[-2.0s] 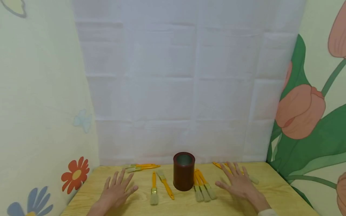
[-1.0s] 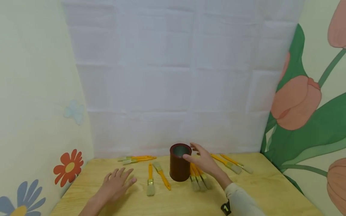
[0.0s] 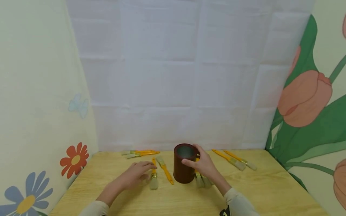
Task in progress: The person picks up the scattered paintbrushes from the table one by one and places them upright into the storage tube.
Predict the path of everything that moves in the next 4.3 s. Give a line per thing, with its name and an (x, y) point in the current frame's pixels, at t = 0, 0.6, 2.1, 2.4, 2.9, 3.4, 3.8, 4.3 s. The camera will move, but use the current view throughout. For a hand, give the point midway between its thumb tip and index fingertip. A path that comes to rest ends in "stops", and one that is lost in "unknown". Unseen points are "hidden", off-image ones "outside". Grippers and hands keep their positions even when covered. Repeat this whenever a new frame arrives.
orange-handled paintbrush: (154, 175) (153, 175) (162, 146) (171, 139) (177, 146) (176, 149) (177, 152) (189, 156)
left hand: (148, 172) (149, 178) (159, 143) (166, 138) (171, 144) (171, 147) (172, 150) (168, 146)

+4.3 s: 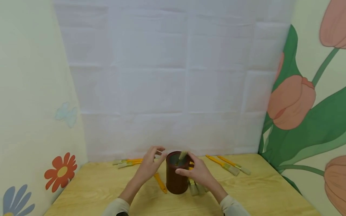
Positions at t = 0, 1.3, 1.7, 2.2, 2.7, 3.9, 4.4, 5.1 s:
orange-handled paintbrush: (158, 179) (159, 179) (156, 180) (147, 176) (145, 175) (163, 144) (167, 146) (177, 159)
left hand: (161, 152) (150, 174) (148, 175) (143, 175) (145, 166) (157, 138) (161, 142) (172, 157)

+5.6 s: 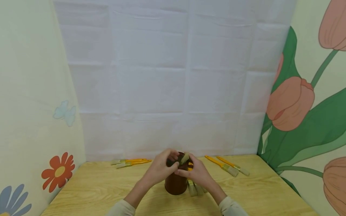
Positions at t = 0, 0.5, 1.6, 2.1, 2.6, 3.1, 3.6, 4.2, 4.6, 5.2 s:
orange-handled paintbrush: (132, 164) (132, 164) (132, 164) (133, 162) (132, 163) (132, 164) (136, 156) (139, 151) (149, 143) (167, 146)
left hand: (173, 159) (171, 156) (141, 162) (129, 162) (121, 168) (122, 166) (129, 155) (134, 148) (143, 141) (161, 144)

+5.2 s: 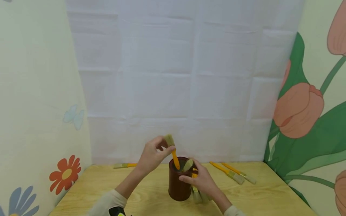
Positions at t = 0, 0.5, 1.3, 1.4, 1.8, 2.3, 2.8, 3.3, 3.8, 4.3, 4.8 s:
orange-handled paintbrush: (173, 151) (182, 164) (183, 167) (183, 167) (184, 168) (183, 168) hidden hidden hidden hidden hidden
orange-handled paintbrush: (129, 165) (129, 165) (129, 165) (129, 165) (129, 165) (129, 165) (129, 165) (129, 165) (129, 165) (131, 168) (127, 173)
left hand: (166, 149) (176, 162) (177, 170) (177, 170) (179, 169) (176, 163) (160, 159) (145, 160) (134, 163) (121, 165) (114, 171)

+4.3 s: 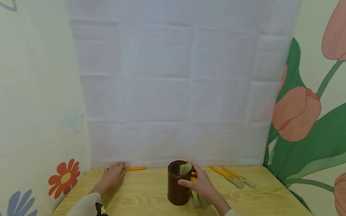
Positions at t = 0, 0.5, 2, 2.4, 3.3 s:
orange-handled paintbrush: (129, 169) (124, 174) (146, 160) (166, 150) (182, 159)
left hand: (120, 168) (113, 175) (141, 152) (159, 140) (173, 146)

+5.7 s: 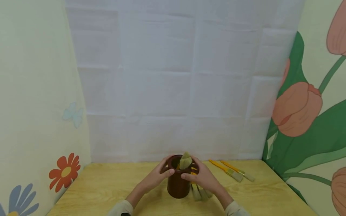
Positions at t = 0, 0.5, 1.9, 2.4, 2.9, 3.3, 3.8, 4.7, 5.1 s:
dark red storage tube: (179, 177) (172, 179) stops
orange-handled paintbrush: (238, 170) (238, 170) (238, 171) (237, 170) (240, 164) (233, 158) (213, 149) (180, 147) (173, 153)
left hand: (167, 162) (160, 163) (158, 161) unknown
right hand: (178, 163) (179, 165) (241, 176) (240, 175) (239, 163) (233, 156) (218, 143) (184, 137) (172, 141)

